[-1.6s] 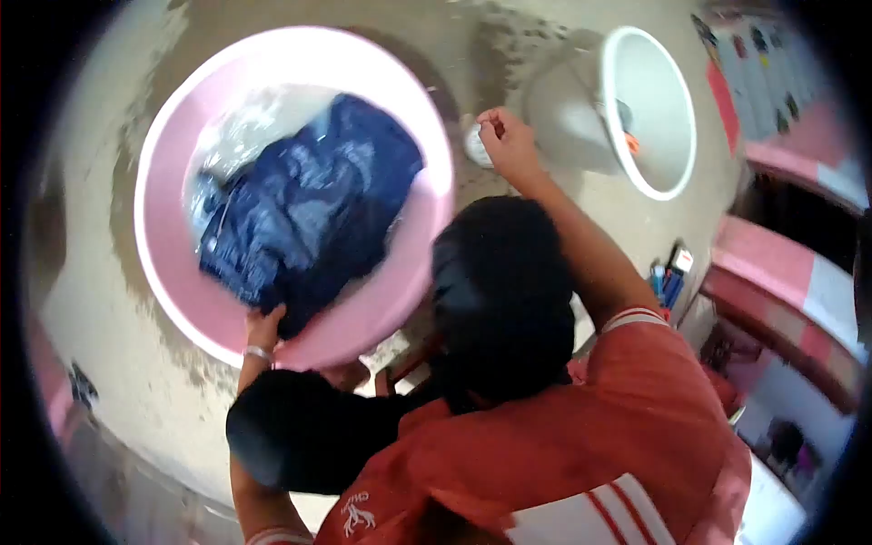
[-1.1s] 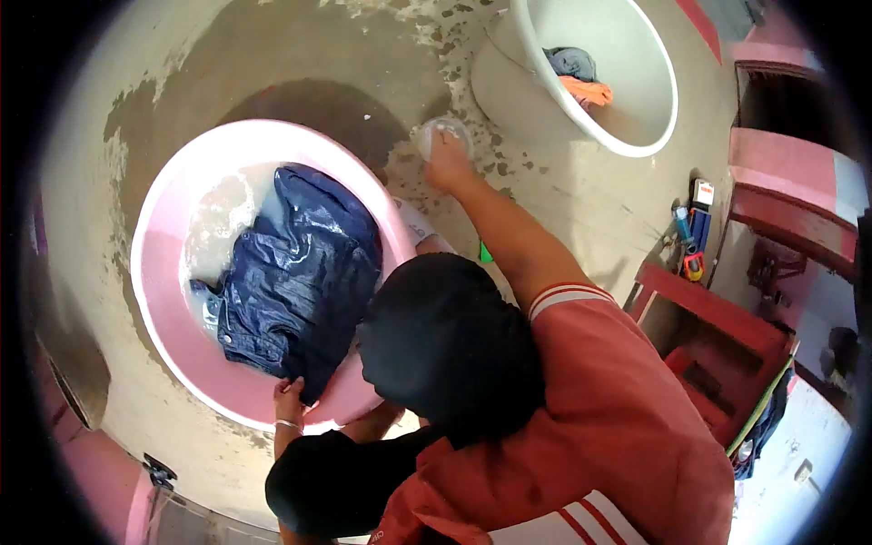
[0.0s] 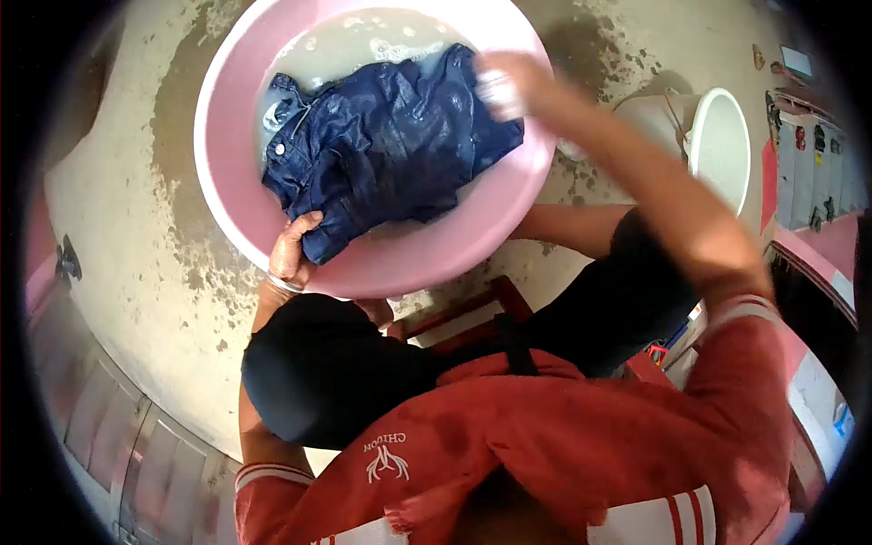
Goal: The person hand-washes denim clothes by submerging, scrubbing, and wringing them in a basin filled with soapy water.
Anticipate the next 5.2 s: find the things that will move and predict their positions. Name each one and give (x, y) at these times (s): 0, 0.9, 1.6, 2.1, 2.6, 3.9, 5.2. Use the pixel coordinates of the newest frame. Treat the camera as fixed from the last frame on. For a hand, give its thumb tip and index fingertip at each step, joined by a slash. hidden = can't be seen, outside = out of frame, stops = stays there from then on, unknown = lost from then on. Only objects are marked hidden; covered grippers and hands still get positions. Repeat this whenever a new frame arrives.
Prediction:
dark blue denim garment: (384, 147) (363, 162) (343, 190) (326, 172) (348, 114) (344, 123) (321, 133)
left hand: (322, 217)/(332, 200) (293, 257)/(300, 225) (238, 236)/(258, 193) (232, 217)/(259, 191) (288, 112)/(310, 96) (278, 107)/(306, 86) (262, 135)/(283, 112)
right hand: (473, 72)/(470, 87) (303, 162)/(299, 163) (317, 149)/(309, 159) (265, 249)/(271, 231) (300, 130)/(299, 132) (299, 193)/(297, 149) (388, 127)/(391, 120)

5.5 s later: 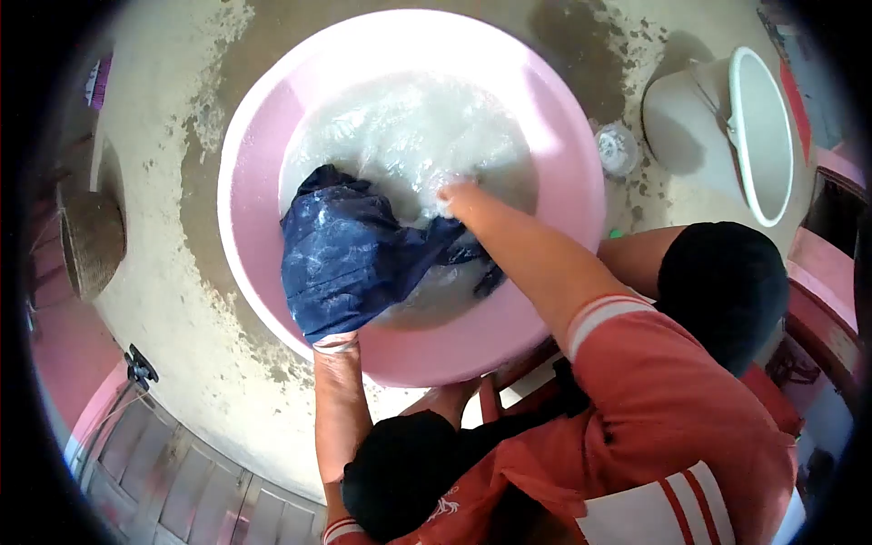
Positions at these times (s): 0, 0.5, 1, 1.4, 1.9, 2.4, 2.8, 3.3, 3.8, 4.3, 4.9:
dark blue denim garment: (354, 255) (338, 256) (346, 272) (403, 275) (332, 226) (326, 264) (308, 273) (311, 263) (342, 231) (366, 225) (354, 281)
left hand: (314, 272)/(322, 242) (340, 262)/(335, 231) (437, 279)/(441, 251) (450, 268)/(468, 236) (345, 231)/(323, 191) (362, 240)/(343, 198) (341, 272)/(307, 236) (292, 292)/(285, 252) (288, 274)/(311, 232) (315, 264)/(327, 228) (333, 318)/(336, 301)
right hand: (429, 198)/(431, 189) (368, 300)/(361, 273) (361, 343)/(364, 324) (597, 170)/(610, 155) (590, 150)/(595, 145) (555, 126)/(549, 132) (347, 244)/(343, 232) (275, 355)/(277, 281) (267, 285)/(281, 221) (288, 253)/(308, 256) (319, 224)/(352, 221)

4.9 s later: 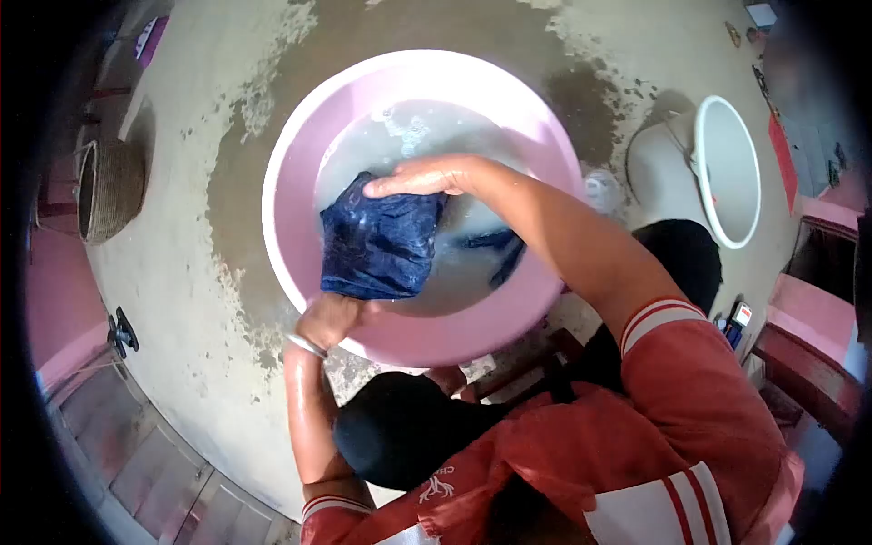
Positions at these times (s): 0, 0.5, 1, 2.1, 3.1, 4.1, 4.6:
dark blue denim garment: (381, 243) (409, 283) (393, 304) (405, 244) (372, 254) (392, 239) (369, 237)
left hand: (359, 268)/(361, 260) (381, 295)/(368, 297) (338, 366)/(338, 356) (313, 337)/(303, 345) (320, 318)/(312, 312) (359, 289)/(359, 296) (283, 290)/(308, 272)
right hand: (369, 188)/(387, 200) (472, 274)/(463, 255) (463, 243)/(465, 232) (484, 97)/(487, 102) (581, 195)/(593, 178) (632, 143)/(624, 153) (342, 264)/(349, 263)

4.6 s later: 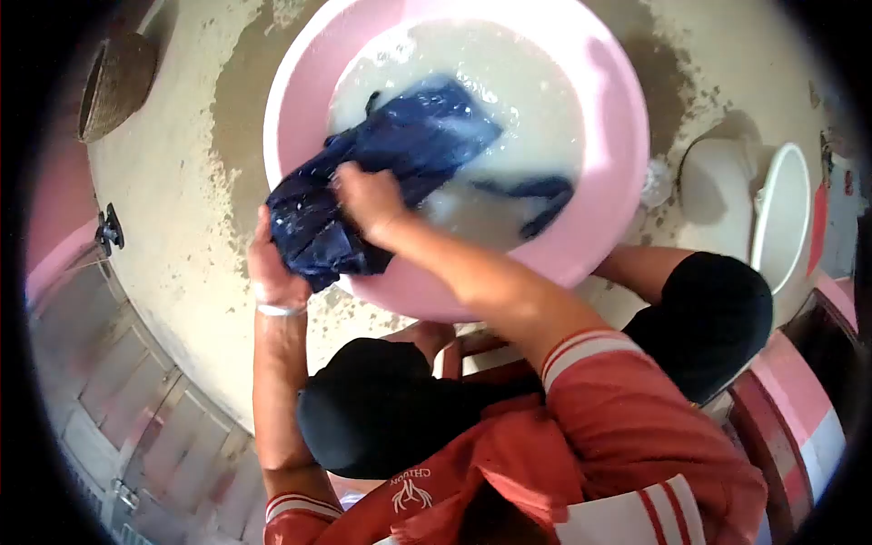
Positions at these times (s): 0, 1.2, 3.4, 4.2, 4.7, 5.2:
dark blue denim garment: (388, 157) (379, 188) (488, 147) (449, 223) (463, 145) (458, 232)
left hand: (270, 205)/(305, 187) (391, 310)/(381, 299) (450, 21)/(486, 34) (416, 54)/(432, 62) (430, 42)/(443, 37) (376, 47)/(427, 43)
right hand: (349, 183)/(358, 182) (358, 213)/(381, 217) (489, 10)/(511, 25) (364, 92)/(389, 93) outside/(474, 7) (353, 76)/(377, 81)

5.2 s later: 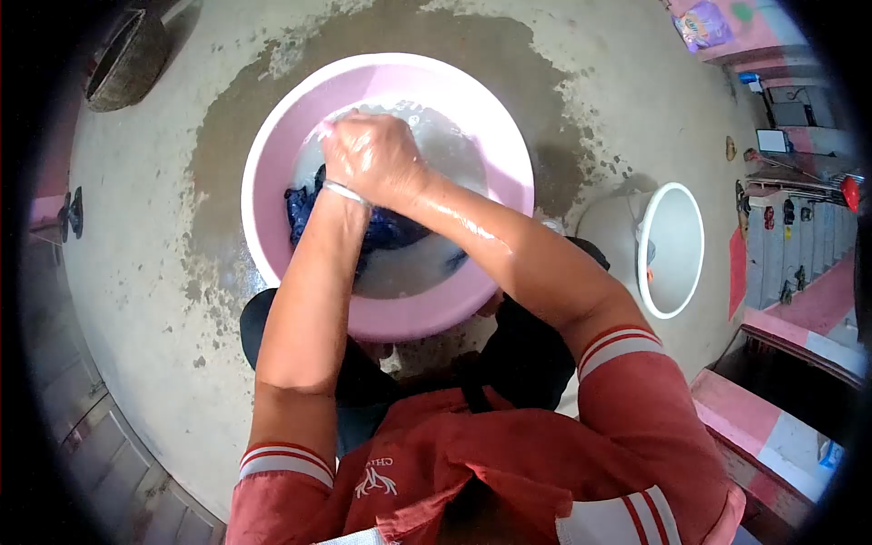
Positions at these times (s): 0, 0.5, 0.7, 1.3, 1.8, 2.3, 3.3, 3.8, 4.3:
dark blue denim garment: (379, 228) (373, 234) (380, 224) (360, 205) (383, 222) (383, 220) (368, 222) (382, 194) (316, 209)
left hand: (353, 111)/(379, 114) (342, 125)/(349, 128) (345, 109)/(374, 110) (307, 95)/(315, 119) (354, 149)/(346, 170) (368, 217)/(348, 223) (354, 155)/(365, 161) (377, 139)/(401, 136) (369, 136)/(389, 133)
right hand: (341, 124)/(349, 131) (337, 139)/(346, 143) (341, 116)/(355, 133) (398, 151)/(410, 164) (420, 192)/(419, 184) (431, 233)/(425, 232) (404, 187)/(429, 192) (373, 130)/(381, 135) (349, 151)/(356, 154)

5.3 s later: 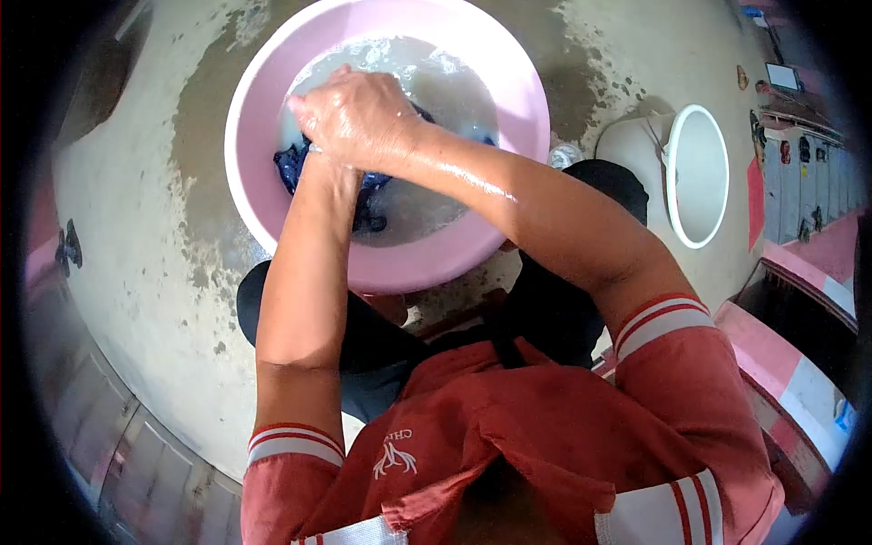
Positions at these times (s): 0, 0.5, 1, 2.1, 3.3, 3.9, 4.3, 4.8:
dark blue denim garment: (365, 184) (362, 119) (352, 195) (321, 138) (313, 124) (369, 150) (363, 120) (295, 160)
left hand: (344, 74)/(367, 67) (294, 64)/(325, 58) (334, 63)/(360, 55) (244, 45)/(263, 43) (326, 101)/(345, 98) (321, 144)/(308, 133) (303, 97)/(315, 92) (323, 104)/(348, 94)
right hand: (320, 100)/(331, 101) (359, 47)/(360, 57) (316, 101)/(324, 104) (401, 156)/(418, 142) (326, 107)/(337, 100) (408, 114)/(411, 100) (397, 70)/(390, 43) (318, 111)/(332, 111)

